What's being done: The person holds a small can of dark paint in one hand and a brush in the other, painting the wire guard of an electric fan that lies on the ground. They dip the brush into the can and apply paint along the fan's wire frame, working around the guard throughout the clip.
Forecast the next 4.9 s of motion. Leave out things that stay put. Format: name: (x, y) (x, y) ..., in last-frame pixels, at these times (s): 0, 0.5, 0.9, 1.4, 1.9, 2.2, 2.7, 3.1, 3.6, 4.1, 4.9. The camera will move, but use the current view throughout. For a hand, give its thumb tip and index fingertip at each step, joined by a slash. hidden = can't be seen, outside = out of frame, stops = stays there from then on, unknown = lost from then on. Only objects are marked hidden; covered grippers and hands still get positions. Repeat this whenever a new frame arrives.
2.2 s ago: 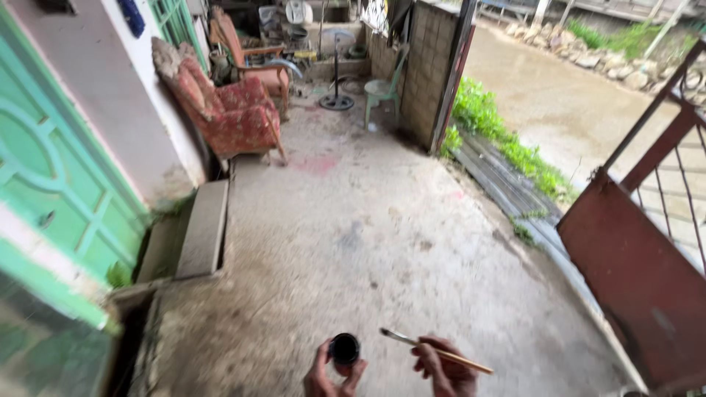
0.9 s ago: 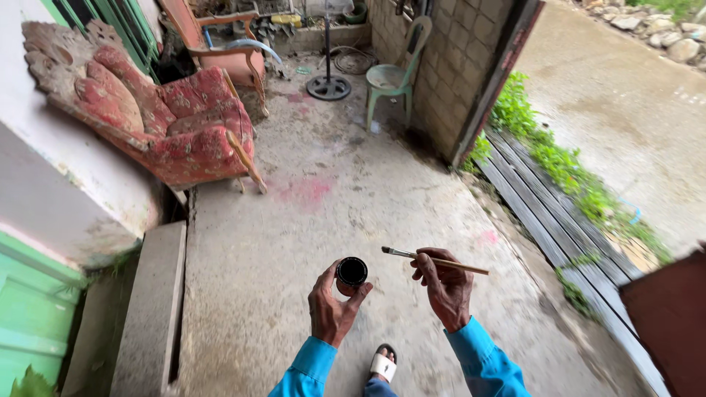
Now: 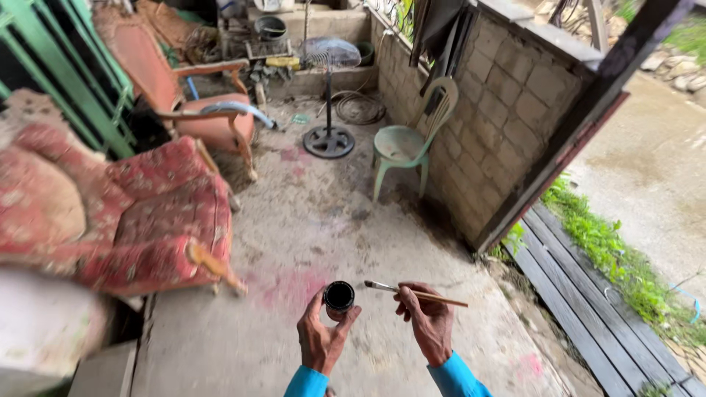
small can of dark paint: (339, 299) (326, 194) (323, 125) (326, 81) (319, 43) (321, 33) (321, 24) stops
wooden-handled paintbrush: (416, 294) (384, 187) (370, 111) (367, 73) (352, 36) (351, 23) (344, 6) outside (331, 5) stops
left hand: (357, 306)/(331, 285) (339, 200)/(318, 188) (333, 128)/(315, 120) (334, 83)/(322, 79) (325, 44)/(317, 40) (327, 34)/(318, 31) (327, 25)/(319, 21) (322, 20)/(317, 13) (325, 24)/(320, 15) stops
right hand: (405, 287)/(400, 282) (375, 184)/(372, 184) (361, 108)/(359, 109) (361, 71)/(360, 72) (346, 34)/(346, 35) (344, 23)/(345, 23) (336, 8)/(336, 8) (325, 0)/(326, 0) (325, 7)/(326, 7) stops

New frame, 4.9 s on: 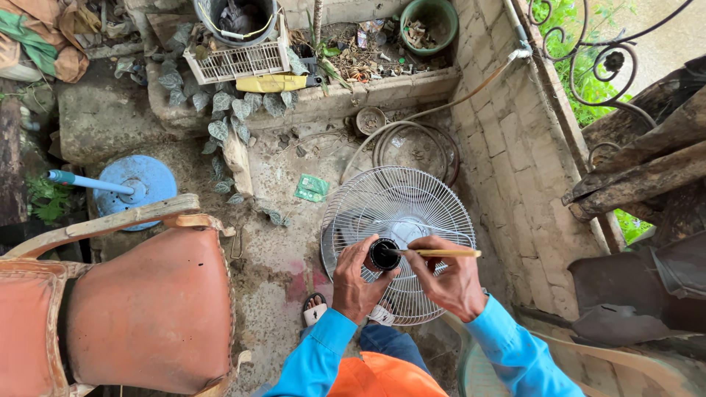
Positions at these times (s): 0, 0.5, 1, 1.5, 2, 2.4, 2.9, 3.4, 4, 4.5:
small can of dark paint: (383, 255) (352, 248) (327, 269) (328, 277) (329, 272) (329, 268) (330, 265) stops
wooden-handled paintbrush: (435, 253) (439, 247) (407, 266) (393, 266) (393, 263) (390, 259) (389, 258) (388, 261) (386, 251) (381, 247)
left hand: (397, 272)/(375, 235) (370, 260)/(344, 230) (345, 276)/(318, 251) (346, 284)/(317, 259) (345, 280)/(317, 255) (346, 278)/(318, 252) (346, 275)/(318, 248) stops
right hand: (409, 256)/(410, 249) (428, 246)/(422, 243) (391, 266)/(389, 257) (382, 270)/(378, 262) (381, 267)/(378, 260) (379, 265)/(377, 257) (377, 262)/(374, 255) (376, 265)/(374, 259) (375, 256)/(373, 250) (371, 252)/(367, 246)

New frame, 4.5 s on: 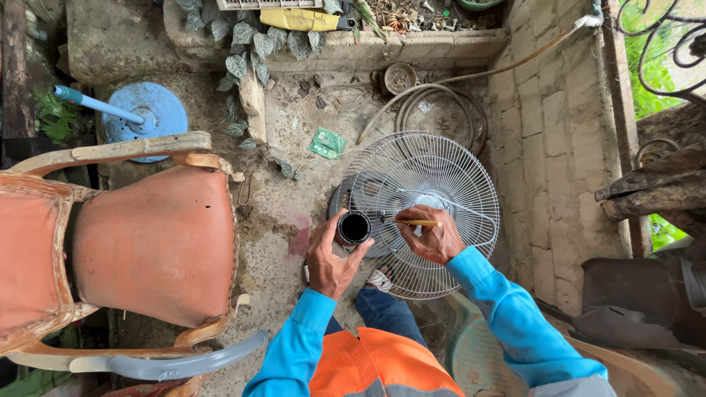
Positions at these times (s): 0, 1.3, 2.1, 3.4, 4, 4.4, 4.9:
left hand: (370, 241)/(344, 209) (369, 239)/(343, 207) (367, 237)/(341, 206) (365, 234)/(339, 202) (365, 234)/(339, 201) (363, 231)/(337, 199) (363, 228)/(339, 197)

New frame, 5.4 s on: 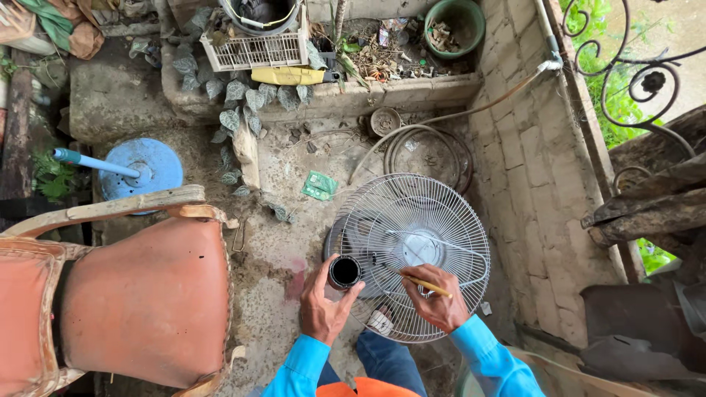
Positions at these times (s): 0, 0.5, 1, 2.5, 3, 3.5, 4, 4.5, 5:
wooden-handled paintbrush: (419, 282) (415, 283) (404, 302) (372, 299) (375, 302) (380, 305) (393, 308) (392, 310) (412, 291)
right hand: (403, 282)/(401, 271) (400, 282)/(401, 275) (388, 298)/(391, 290) (366, 297)/(372, 278) (367, 298)/(372, 282) (371, 299)/(375, 285) (383, 301)/(386, 288) (384, 305)/(385, 293) (395, 280)/(399, 275)

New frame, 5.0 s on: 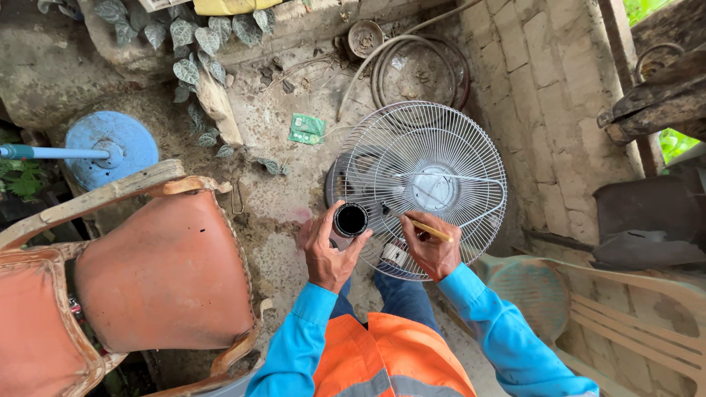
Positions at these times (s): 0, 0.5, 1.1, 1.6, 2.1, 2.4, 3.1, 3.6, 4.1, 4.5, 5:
wooden-handled paintbrush: (420, 226) (406, 225) (407, 233) (416, 232) (426, 225) (425, 226) (422, 221) (424, 219) (430, 226) (434, 230) (427, 238)
right hand: (402, 218)/(405, 212) (386, 218)/(391, 211) (388, 225)/(394, 215) (398, 225)/(400, 214) (408, 217)/(409, 211) (404, 217)/(405, 210) (401, 216)/(402, 209) (402, 211)/(402, 205) (411, 218)/(411, 212) (415, 222)/(414, 217) (407, 229)/(408, 222)

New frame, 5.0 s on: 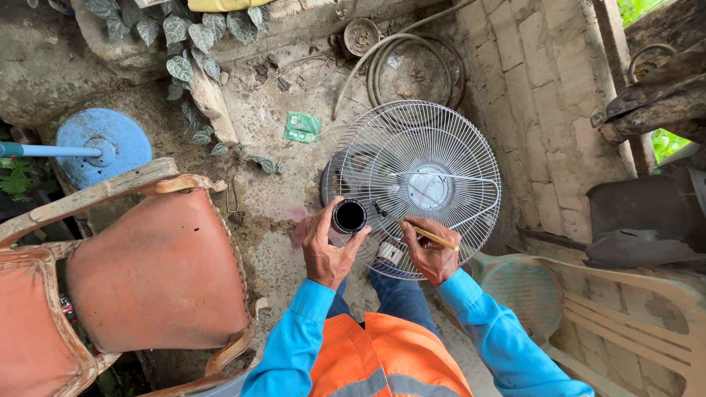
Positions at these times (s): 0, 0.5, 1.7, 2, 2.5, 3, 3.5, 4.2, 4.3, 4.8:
small can of dark paint: (349, 217) (349, 221) (351, 223) (352, 224) (350, 225) (343, 227) stops
left hand: (366, 228)/(339, 197) (367, 232)/(339, 201) (368, 234)/(341, 202) (369, 234)/(342, 203) (368, 235)/(340, 204) (361, 237)/(331, 206) (357, 237)/(328, 206) (361, 239)/(331, 208) stops

